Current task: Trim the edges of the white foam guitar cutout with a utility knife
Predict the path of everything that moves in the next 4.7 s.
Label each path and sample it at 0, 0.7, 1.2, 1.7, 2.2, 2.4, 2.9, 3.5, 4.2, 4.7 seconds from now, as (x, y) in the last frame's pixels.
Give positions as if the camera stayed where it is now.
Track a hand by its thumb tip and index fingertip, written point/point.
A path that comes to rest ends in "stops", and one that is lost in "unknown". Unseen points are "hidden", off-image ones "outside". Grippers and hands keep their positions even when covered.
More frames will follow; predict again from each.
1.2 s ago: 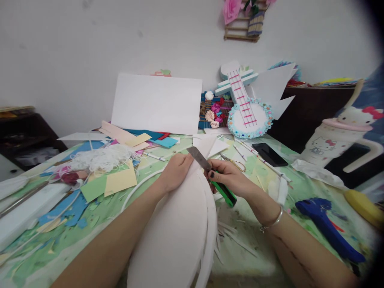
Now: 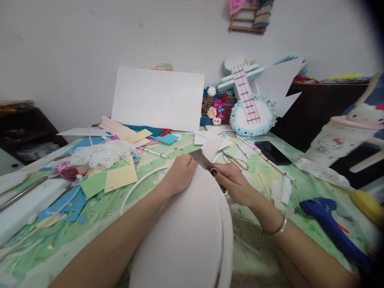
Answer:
white foam guitar cutout: (183, 222) (184, 223) (184, 218) (188, 213) (180, 176) (182, 151) (192, 151) (202, 149) (185, 145) (192, 149)
green utility knife: (212, 170) (214, 172) (218, 170) (223, 166) (249, 162) (247, 163) (243, 168) (248, 165) (240, 164) (237, 164)
curved white foam strip: (227, 232) (227, 232) (227, 232) (239, 224) (232, 168) hidden hidden hidden hidden hidden
left hand: (198, 154)/(196, 164) (199, 154)/(194, 165) (197, 149)/(191, 165) (193, 146)/(189, 164) (164, 132)/(161, 145) (158, 130)/(160, 135) (181, 141)/(180, 133) (186, 150)/(185, 143) (169, 143)/(168, 140) (177, 154)/(177, 146)
right hand: (211, 170)/(219, 186) (212, 172)/(222, 187) (215, 165)/(222, 183) (206, 170)/(211, 176) (239, 140)/(239, 148) (230, 145)/(231, 144) (224, 154)/(229, 153) (235, 148)/(238, 146) (227, 155)/(229, 151) (221, 158)/(228, 154)

